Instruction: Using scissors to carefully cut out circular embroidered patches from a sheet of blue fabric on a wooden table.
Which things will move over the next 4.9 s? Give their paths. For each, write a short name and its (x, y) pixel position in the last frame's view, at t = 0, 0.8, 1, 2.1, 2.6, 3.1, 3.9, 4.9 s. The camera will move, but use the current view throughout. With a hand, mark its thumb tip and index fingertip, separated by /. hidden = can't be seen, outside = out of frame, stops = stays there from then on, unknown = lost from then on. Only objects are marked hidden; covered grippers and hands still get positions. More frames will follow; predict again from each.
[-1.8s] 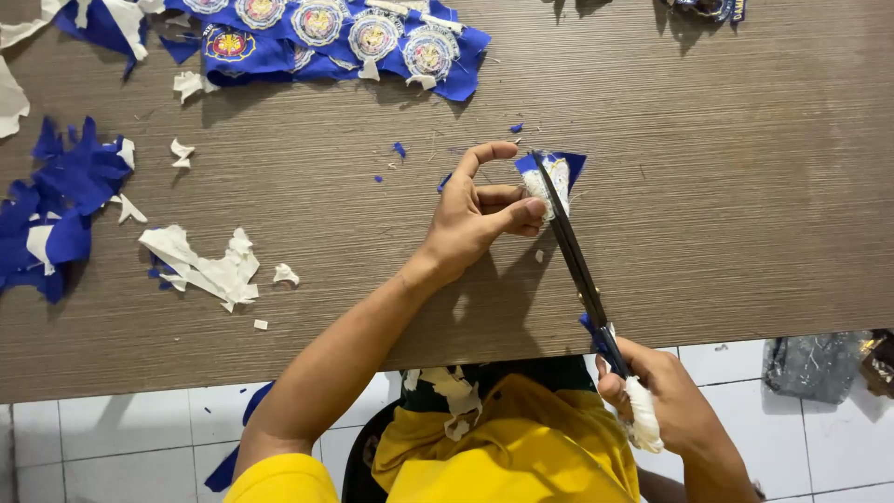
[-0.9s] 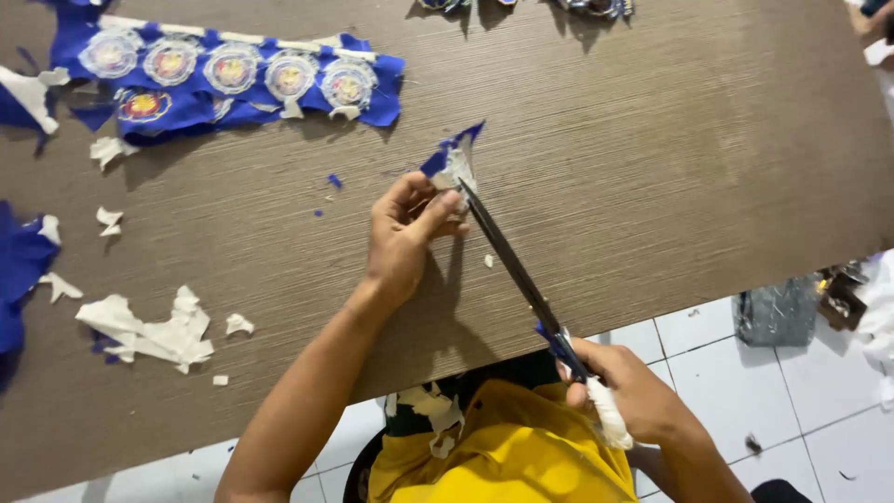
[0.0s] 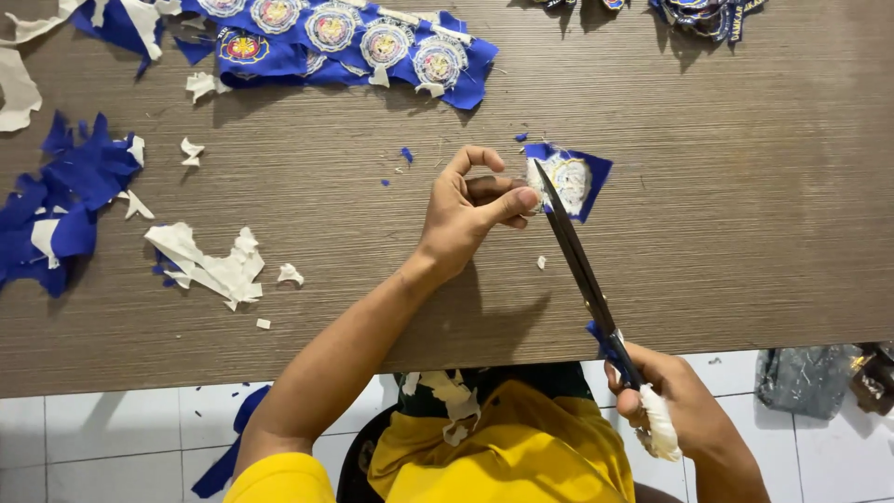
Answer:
large black scissors: (596, 302) (600, 301) (600, 303) (605, 307) (701, 210) (610, 159) (599, 154) (684, 196)
blue fabric piece with one embroidered patch: (564, 182) (558, 189) (562, 188) (542, 186) (555, 180) (560, 194) (563, 198) (522, 176)
left hand: (528, 197)/(503, 172) (537, 208)/(516, 165) (535, 204)/(510, 162) (528, 201)/(516, 164) (528, 196)/(525, 186) (540, 204)/(523, 172) (547, 218)/(528, 181) (532, 206)/(504, 147)
right hand: (597, 395)/(618, 390) (601, 391)/(620, 390) (604, 391)/(627, 393) (630, 401)/(626, 391) (601, 299)/(630, 304) (539, 244)/(582, 248) (566, 225)/(576, 242) (616, 277)/(646, 275)

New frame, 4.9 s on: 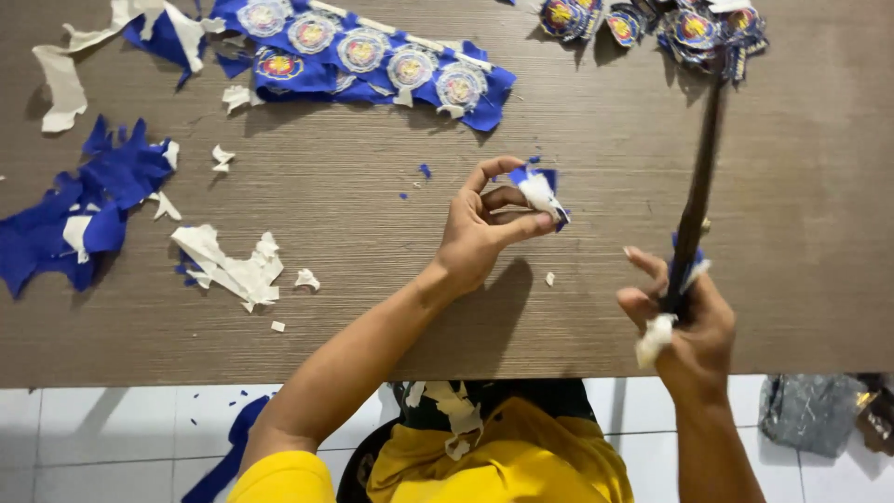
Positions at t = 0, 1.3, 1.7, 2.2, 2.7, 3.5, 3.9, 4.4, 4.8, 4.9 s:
large black scissors: (693, 221) (619, 174) (624, 277) (628, 296) (626, 289) (628, 285) (633, 282) (632, 281) (640, 272) (649, 266)
blue fabric piece with one embroidered patch: (539, 196) (536, 247) (527, 234) (528, 239) (525, 243) (523, 245) (524, 247) (523, 247) (528, 241) (527, 236)
left hand: (548, 224)/(523, 168) (548, 234)/(542, 176) (535, 210)/(535, 172) (535, 213)/(536, 168) (535, 218)/(538, 168) (533, 219)/(536, 170) (524, 229)/(533, 163) (530, 227)/(532, 162) (536, 217)/(533, 167) (533, 212)/(535, 176)
right hand: (626, 295)/(655, 294) (564, 250)/(588, 253) (603, 359)/(616, 349) (617, 386)/(683, 394) (623, 381)/(694, 381) (619, 372)/(682, 366) (622, 360)/(695, 361) (622, 362)/(689, 366) (642, 362)/(682, 362) (668, 368)/(662, 341)

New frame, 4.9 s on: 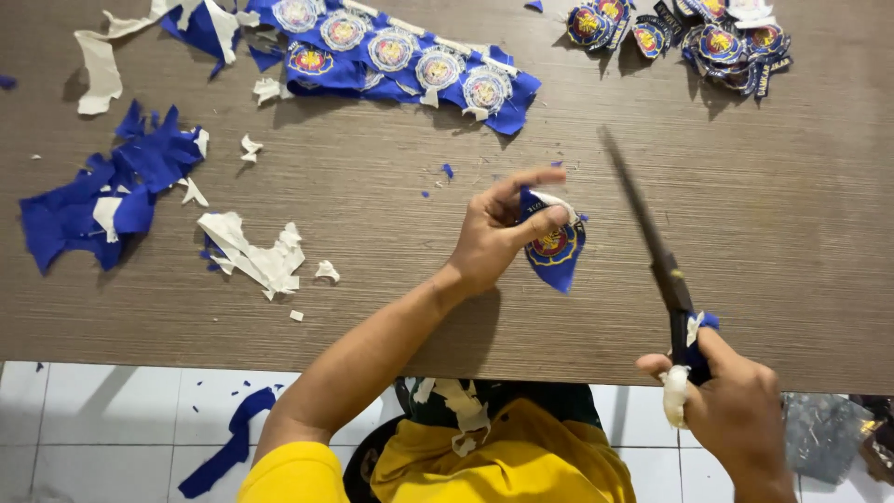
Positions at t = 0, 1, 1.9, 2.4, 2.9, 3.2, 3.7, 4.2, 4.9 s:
large black scissors: (668, 274) (658, 179) (674, 289) (672, 290) (677, 288) (736, 280) (715, 212) (651, 206) (721, 210)
blue fabric piece with one embroidered patch: (552, 238) (567, 229) (532, 174) (542, 183) (549, 191) (567, 223) (595, 273) (565, 280) (617, 255)
left hand: (560, 213)/(562, 178) (577, 226)/(569, 211) (530, 183)/(527, 170) (540, 191)/(544, 174) (543, 196)/(546, 169) (551, 222)/(562, 199) (572, 246)/(597, 247) (512, 168)/(533, 174) (593, 274)/(583, 225)
right hand: (683, 376)/(677, 349) (606, 266)/(616, 276) (686, 355)/(702, 366) (664, 358)/(726, 371) (688, 347)/(742, 372) (720, 376)/(711, 352) (608, 300)/(633, 309) (580, 306)/(605, 311) (626, 284)/(655, 293)

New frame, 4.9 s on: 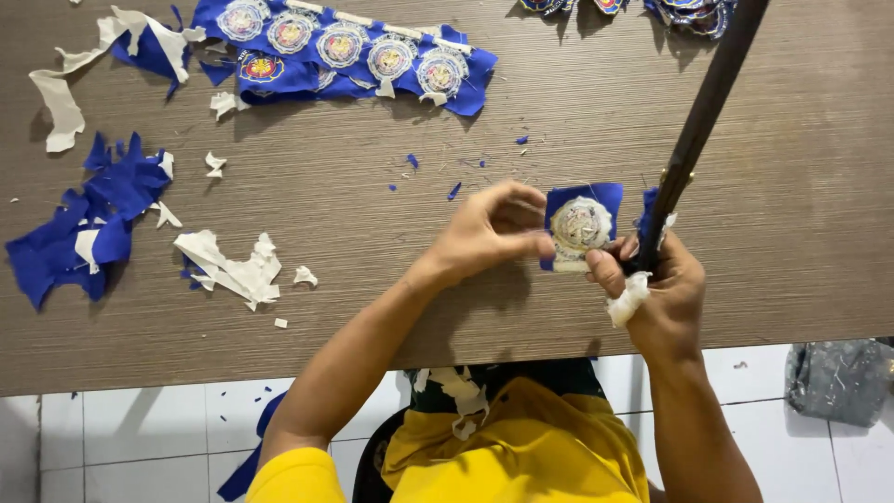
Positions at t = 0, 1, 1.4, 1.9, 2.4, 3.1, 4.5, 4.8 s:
large black scissors: (682, 165) (688, 164) (609, 198) (556, 209) (554, 213) (546, 224) stops
blue fabric piece with one embroidered patch: (581, 225) (539, 201) (468, 149) (493, 163) (502, 167) (504, 173) (492, 162) (490, 166)
left hand: (556, 248)/(545, 198) (532, 205)/(525, 185) (467, 156)/(458, 154) (507, 179)/(495, 169) (514, 184)/(501, 178) (532, 190)/(517, 193) (518, 180)/(515, 181) (520, 180)/(515, 185)
right hand: (594, 253)/(624, 258) (605, 248)/(626, 258) (606, 271)/(627, 266) (576, 295)/(599, 271) (571, 307)/(592, 269) (544, 209)/(537, 197) (525, 189)/(532, 163) (521, 180)/(520, 174)

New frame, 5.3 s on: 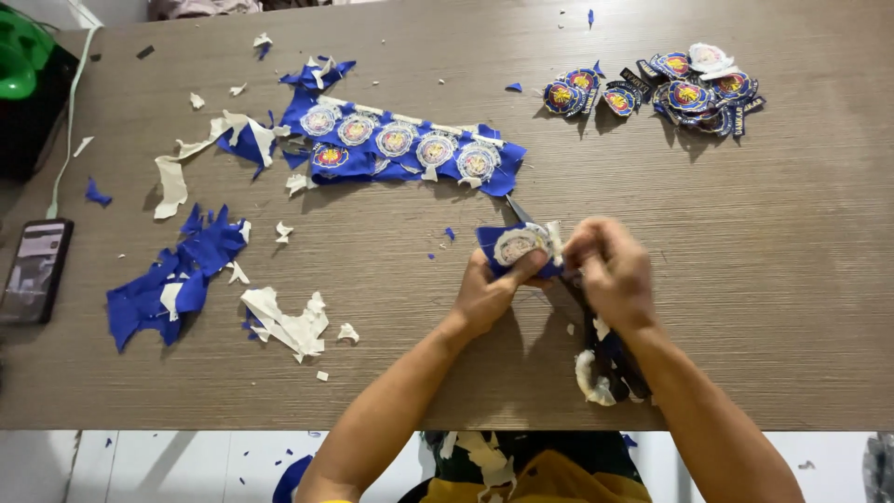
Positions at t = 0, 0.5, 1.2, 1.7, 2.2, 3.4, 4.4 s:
blue fabric piece with one embroidered patch: (520, 249) (524, 249) (528, 242) (533, 250) (533, 261) (542, 257) (546, 233)
left hand: (547, 251)/(544, 250) (549, 249)/(543, 247) (531, 231)/(535, 239) (505, 232)/(481, 175) (543, 269)/(536, 226) (544, 265)/(541, 247) (522, 253)/(535, 217)
right hand: (580, 232)/(569, 246) (553, 254)/(552, 221) (550, 247)/(575, 206) (555, 260)/(564, 237) (552, 266)/(562, 258) (567, 235)/(566, 230) (573, 242)/(571, 234)

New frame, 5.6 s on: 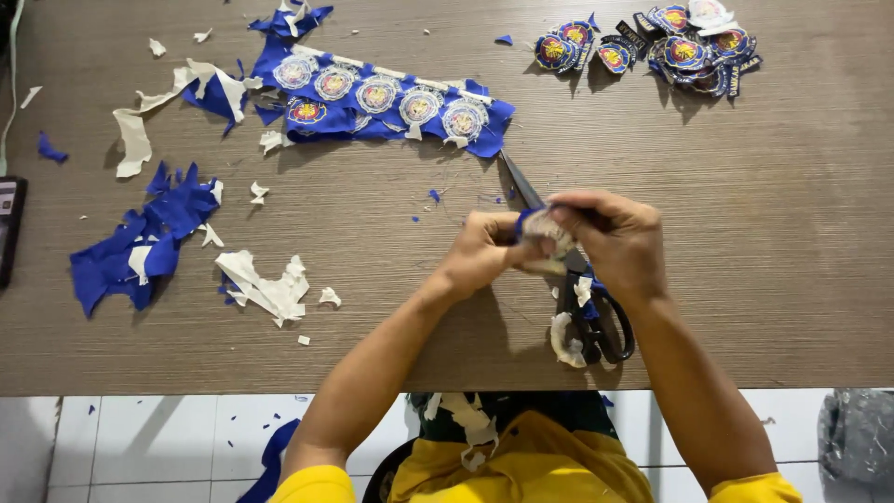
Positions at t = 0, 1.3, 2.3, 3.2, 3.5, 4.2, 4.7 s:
large black scissors: (564, 254) (564, 254) (672, 267) (597, 312) stops
blue fabric piece with one embroidered patch: (546, 235) (510, 187) (509, 177) (546, 204) (548, 209) stops
left hand: (560, 252)/(556, 238) (521, 213)/(507, 183) (499, 195)/(501, 195) (527, 232)/(522, 224) (530, 239)/(507, 232) (529, 239)/(501, 230) (531, 246)/(507, 236)
right hand: (555, 210)/(556, 197) (576, 300)/(594, 281) (660, 339)/(632, 317) (625, 391)/(630, 403) (620, 393)/(626, 400) (641, 398)/(616, 397) (637, 400)/(623, 396)

